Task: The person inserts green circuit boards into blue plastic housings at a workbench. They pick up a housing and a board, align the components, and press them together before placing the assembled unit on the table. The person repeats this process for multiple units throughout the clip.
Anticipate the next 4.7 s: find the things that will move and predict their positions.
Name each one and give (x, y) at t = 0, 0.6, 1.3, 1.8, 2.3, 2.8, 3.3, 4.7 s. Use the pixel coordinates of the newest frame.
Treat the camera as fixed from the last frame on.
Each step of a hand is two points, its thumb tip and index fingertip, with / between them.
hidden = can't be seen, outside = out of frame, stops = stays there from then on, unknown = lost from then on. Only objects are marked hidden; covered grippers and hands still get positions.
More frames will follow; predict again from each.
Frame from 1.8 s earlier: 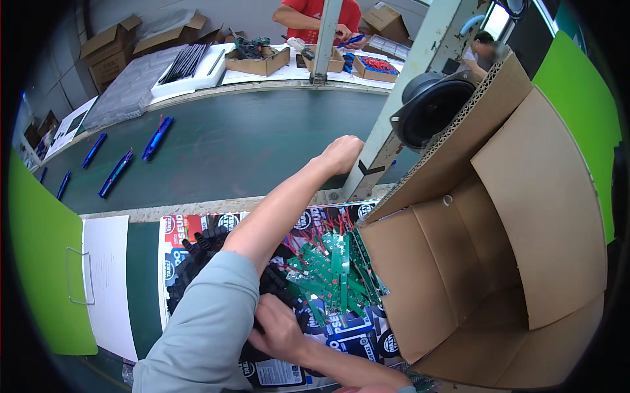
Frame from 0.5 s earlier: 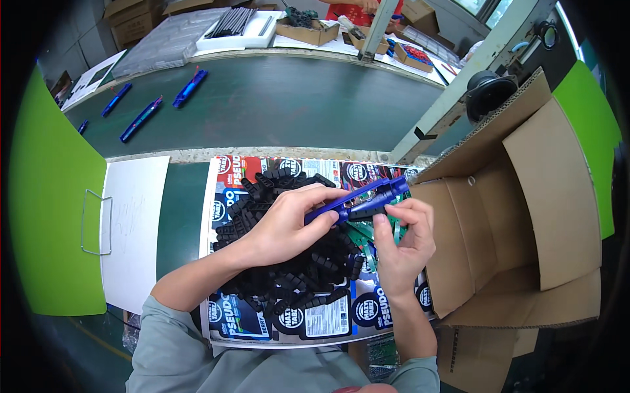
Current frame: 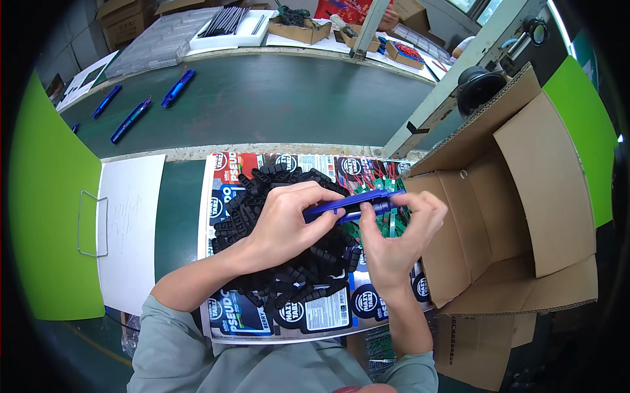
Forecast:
blue plastic housing: (349, 206) (344, 184) (345, 183) (334, 186) (338, 189) (343, 197) (355, 195) (346, 105)
black rubber button strip: (358, 208) (346, 180) (349, 182) (353, 173) (357, 176) hidden hidden hidden
green circuit board with red wire: hidden hidden (395, 202) (368, 217) (339, 207) (342, 197) (356, 192) (348, 100)
left hand: (336, 214)/(340, 197) (324, 189)/(325, 179) (326, 194)/(327, 179) (327, 180)/(344, 172) (331, 184)/(348, 174) (334, 191)/(351, 182) (340, 209)/(349, 187) (327, 112)/(327, 104)
right hand: (369, 207)/(391, 193) (410, 193)/(414, 186) (398, 190)/(404, 178) (405, 209)/(423, 184) (373, 205)/(387, 178) (365, 192)/(378, 169) (359, 187)/(382, 163) (312, 225)/(316, 210)

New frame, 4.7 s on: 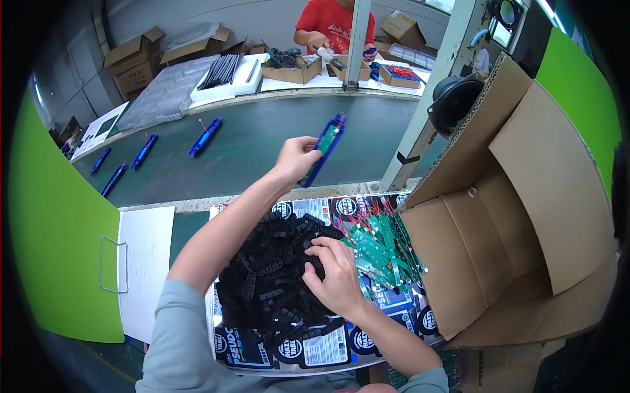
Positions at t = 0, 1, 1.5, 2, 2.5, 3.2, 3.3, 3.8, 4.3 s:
left hand: (320, 155)/(320, 146) (335, 158)/(331, 144) (244, 224)/(248, 207) (249, 234)/(249, 227) (244, 208)/(265, 184) (303, 258)/(311, 240) (304, 264)/(311, 246) (302, 268)/(307, 254) (287, 253)/(308, 236)
right hand: (308, 268)/(311, 253) (310, 266)/(310, 256) (319, 262)/(316, 253) (322, 263)/(318, 254) (322, 266)/(318, 255) (329, 260)/(334, 244) (327, 261)/(332, 245) (323, 265)/(328, 252) (333, 260)/(336, 249)

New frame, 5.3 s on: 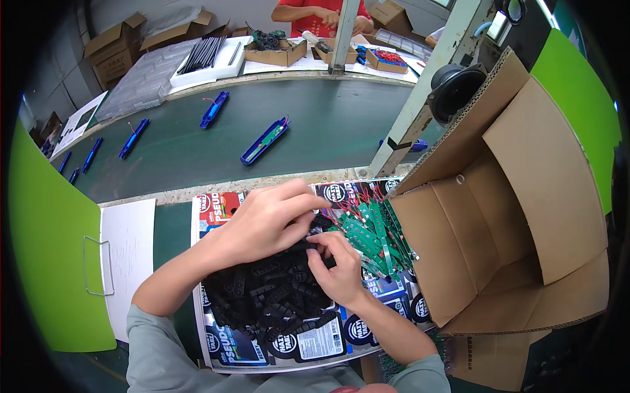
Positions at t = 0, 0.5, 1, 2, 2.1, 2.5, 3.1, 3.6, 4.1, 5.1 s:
blue plastic housing: (413, 145) (413, 145) (413, 145) (323, 201) (326, 204) (341, 215) (349, 226) (315, 202) (306, 199) (338, 221)
black rubber button strip: (313, 246) (310, 244) (315, 239) (324, 228) (321, 229) (349, 220) (351, 227) (316, 197) (307, 195) (341, 210)
left hand: (305, 214)/(323, 204) (364, 130)/(369, 127) (373, 141)/(370, 132) (302, 212)/(309, 202) (307, 217)/(313, 204) (320, 224)/(325, 211) (331, 226)/(326, 216) (300, 208)/(298, 196) (289, 206)/(291, 197) (316, 231)/(331, 213)
right hand: (310, 251)/(311, 239) (306, 249)/(311, 239) (294, 266)/(302, 249) (335, 231)/(339, 220) (332, 233)/(335, 223) (354, 228)/(364, 219) (364, 221)/(394, 200) (369, 225)/(374, 216) (379, 229)/(384, 213) (386, 242)/(404, 223)

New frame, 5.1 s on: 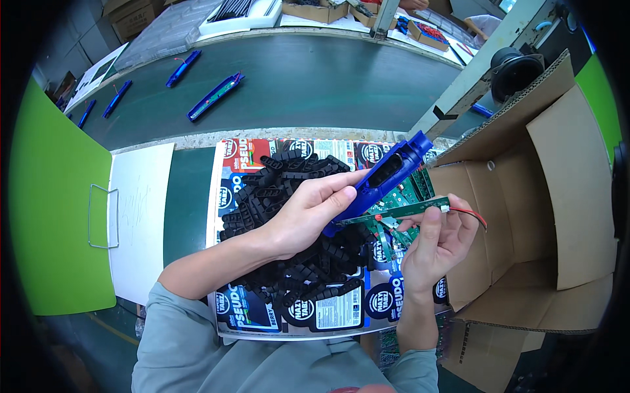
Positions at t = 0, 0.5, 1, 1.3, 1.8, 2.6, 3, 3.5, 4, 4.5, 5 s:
blue plastic housing: (379, 182) (382, 185) (385, 200) (391, 196) (389, 197) (352, 85) (373, 89) (360, 91) (273, 70) stops
green circuit board with red wire: (396, 212) (384, 209) (386, 198) (393, 194) (389, 196) (356, 81) (375, 85) (361, 89) (274, 69) stops
left hand: (357, 189)/(371, 173) (359, 192)/(374, 175) (359, 204)/(375, 189) (361, 213)/(371, 191) (354, 214)/(366, 191) (342, 91)/(341, 88) (362, 93)/(358, 85) (345, 94)/(343, 84) (297, 213)/(292, 197) (285, 233)/(288, 224) (340, 220)/(362, 200)
right hand: (429, 212)/(449, 195) (407, 212)/(429, 194) (395, 193)/(414, 176) (390, 190)/(434, 169) (387, 187)/(401, 174) (314, 227)/(326, 205) (310, 232)/(318, 220) (318, 226)/(328, 219) (333, 225)/(335, 213) (313, 233)/(317, 230) (341, 220)/(357, 202)

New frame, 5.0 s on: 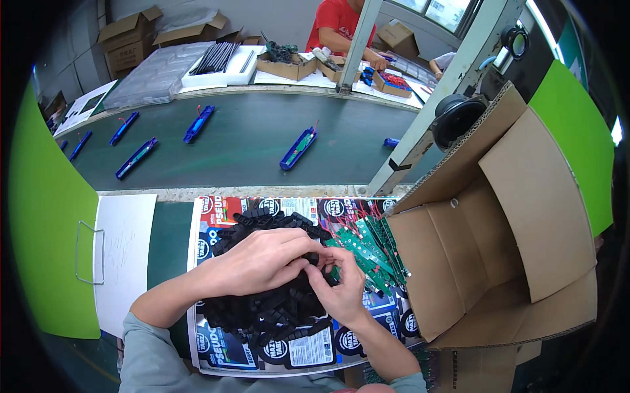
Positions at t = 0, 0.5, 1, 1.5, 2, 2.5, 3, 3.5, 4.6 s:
blue plastic housing: (392, 143) (392, 143) (392, 143) (392, 143) (392, 143) (392, 143) (392, 143) (392, 143) (337, 181)
black rubber button strip: (313, 258) (312, 253) (318, 256) (323, 259) (329, 263) (313, 257) (321, 262) (317, 262) (343, 240)
left hand: (303, 268)/(321, 250) (281, 240)/(310, 222) (301, 271)/(319, 259) (310, 277)/(319, 262) (306, 275)/(320, 259) (284, 254)/(311, 246) (298, 260)/(314, 251) (296, 227)/(308, 217) (323, 178)/(331, 179)
right hand: (307, 269)/(319, 252) (318, 265)/(325, 249) (325, 264)/(331, 251) (333, 266)/(341, 256) (327, 266)/(335, 255) (321, 265)/(329, 254) (326, 265)/(333, 256) (320, 266)/(327, 257) (350, 243)/(358, 234)

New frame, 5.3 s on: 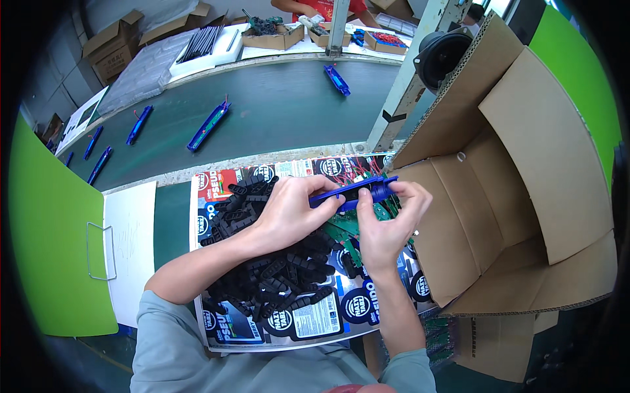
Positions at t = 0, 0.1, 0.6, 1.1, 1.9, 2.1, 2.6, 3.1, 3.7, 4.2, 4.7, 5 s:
blue plastic housing: (352, 195) (351, 196) (301, 160) (302, 167) (310, 169) (318, 183) (329, 190) (332, 192) (329, 194) (333, 196) stops
black rubber button strip: (352, 195) (352, 196) (302, 158) (305, 166) (315, 165) (328, 170) (340, 180) (342, 185) (340, 183) hidden hidden hidden
green circuit board with red wire: hidden hidden hidden hidden (377, 207) (349, 213) (337, 212) (334, 206) (331, 203) (337, 196) stops
left hand: (336, 201)/(333, 193) (334, 199)/(332, 191) (286, 172)/(288, 165) (289, 178)/(289, 171) (303, 179)/(314, 168) (305, 185)/(323, 173) (315, 196)/(333, 179) (316, 198)/(335, 182) (316, 195)/(335, 183) (319, 202)/(335, 191) (320, 210)/(331, 194) (319, 211)/(331, 194)
right hand: (364, 190)/(389, 183) (362, 192)/(398, 176) (339, 224)/(342, 213) (343, 227)/(345, 223) (408, 192)/(417, 174) (384, 201)/(396, 183) (364, 207)/(377, 193) (360, 198)/(369, 182) (356, 196)/(363, 176) (349, 195)/(364, 176) (344, 192)/(358, 170) (345, 192)/(353, 172)

